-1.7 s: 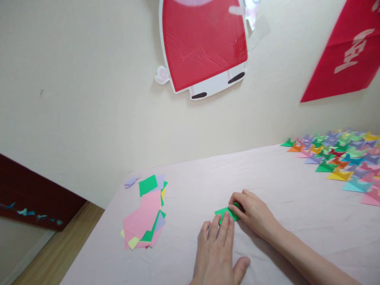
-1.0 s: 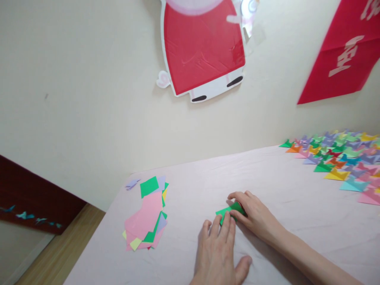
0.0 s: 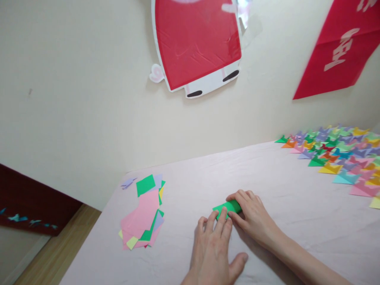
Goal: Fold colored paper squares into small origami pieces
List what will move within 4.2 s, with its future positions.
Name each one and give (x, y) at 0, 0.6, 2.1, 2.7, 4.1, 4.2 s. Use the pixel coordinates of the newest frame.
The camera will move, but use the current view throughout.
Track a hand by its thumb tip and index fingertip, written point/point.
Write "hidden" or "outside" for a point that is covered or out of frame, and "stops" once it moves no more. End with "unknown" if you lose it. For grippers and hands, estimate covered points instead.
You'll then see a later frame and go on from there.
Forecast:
green paper square: (227, 209) (228, 210) (227, 217) (230, 205) (225, 198) (223, 201)
left hand: (250, 257)/(234, 219) (241, 254)/(225, 223) (219, 224)/(223, 208) unknown
right hand: (231, 210)/(228, 205) (246, 208)/(233, 192) (236, 216)/(223, 208) (232, 202)/(238, 207) (232, 199)/(229, 198) (233, 200)/(230, 199)

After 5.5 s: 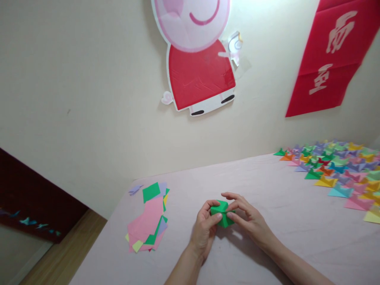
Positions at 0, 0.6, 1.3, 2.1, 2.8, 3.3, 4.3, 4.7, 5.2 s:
green paper square: (222, 213) (223, 212) (222, 216) (225, 203) (227, 209) (227, 214) (223, 211) (228, 214) (227, 228)
left hand: (223, 215)/(218, 205) (223, 212)/(224, 212) (220, 211)/(220, 215) (226, 211)/(227, 216) (224, 210)/(227, 213) (226, 213)/(229, 215) (226, 213)/(227, 218) (230, 218)/(227, 225) (227, 241)/(228, 227)

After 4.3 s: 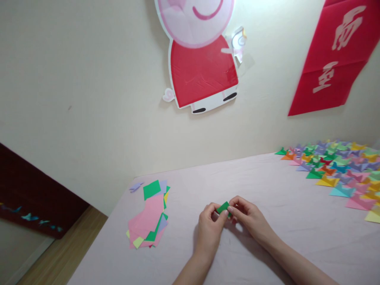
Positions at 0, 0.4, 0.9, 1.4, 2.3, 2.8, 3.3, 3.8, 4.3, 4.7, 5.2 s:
green paper square: (224, 209) (229, 212) (228, 226) (228, 227) (229, 226) (227, 227) (228, 228) (227, 226) (228, 226) (228, 226) (223, 226)
left hand: (226, 211)/(227, 216) (230, 216)/(228, 223) (227, 238)/(229, 225) (236, 258)/(230, 231) (238, 278)/(228, 232) (234, 278)/(228, 237) (235, 279)/(228, 240) (237, 275)/(231, 235) (238, 276)/(230, 236) (237, 276)/(229, 238) (247, 280)/(232, 237)
right hand: (227, 207)/(229, 211) (228, 205)/(231, 212) (226, 214)/(226, 216) (227, 212)/(225, 212) (238, 225)/(231, 229) (230, 225)/(231, 231) (229, 221)/(230, 225) (227, 220)/(230, 226) (230, 219)/(228, 217) (234, 223)/(227, 215) (237, 217)/(232, 219)

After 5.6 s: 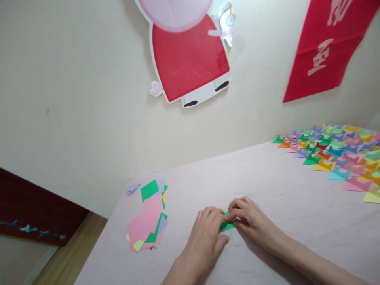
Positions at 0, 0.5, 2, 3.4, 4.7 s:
left hand: (227, 238)/(232, 226) (225, 230)/(230, 232) (218, 224)/(222, 225) (219, 224)/(221, 226) (216, 228)/(223, 222)
right hand: (233, 220)/(227, 225) (233, 225)/(228, 228) (230, 220)/(227, 225) (244, 233)/(228, 226) (245, 229)/(236, 232)

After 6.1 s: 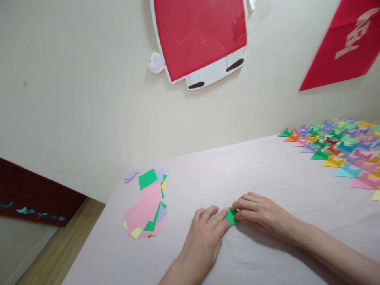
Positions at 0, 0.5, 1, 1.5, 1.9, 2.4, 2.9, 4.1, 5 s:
left hand: (219, 231)/(234, 223) (225, 230)/(232, 222) (232, 235)/(236, 221) (230, 230)/(236, 221) (229, 230)/(236, 221) (223, 235)/(235, 228) (221, 224)/(235, 216) (223, 222)/(228, 227) (221, 219)/(223, 223)
right hand: (239, 214)/(236, 221) (233, 208)/(237, 214) (234, 210)/(236, 213) (234, 208)/(235, 212) (238, 215)/(230, 206) (243, 207)/(231, 203) (264, 212)/(253, 209) (233, 221)/(234, 228) (234, 217)/(235, 223)

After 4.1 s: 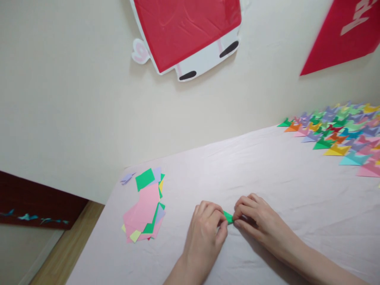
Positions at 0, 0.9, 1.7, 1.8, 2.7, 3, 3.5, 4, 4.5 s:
left hand: (224, 221)/(228, 226) (222, 218)/(223, 222) (221, 219)/(227, 218) (220, 220)/(228, 218) (218, 218)/(223, 222) (218, 219)/(223, 221) (217, 225)/(226, 213) stops
right hand: (234, 219)/(236, 226) (235, 215)/(236, 221) (237, 217)/(229, 217) (241, 217)/(230, 217) (231, 217)/(229, 217) (232, 216)/(229, 218) (234, 217)/(228, 216) (240, 220)/(227, 217) (242, 217)/(229, 218)

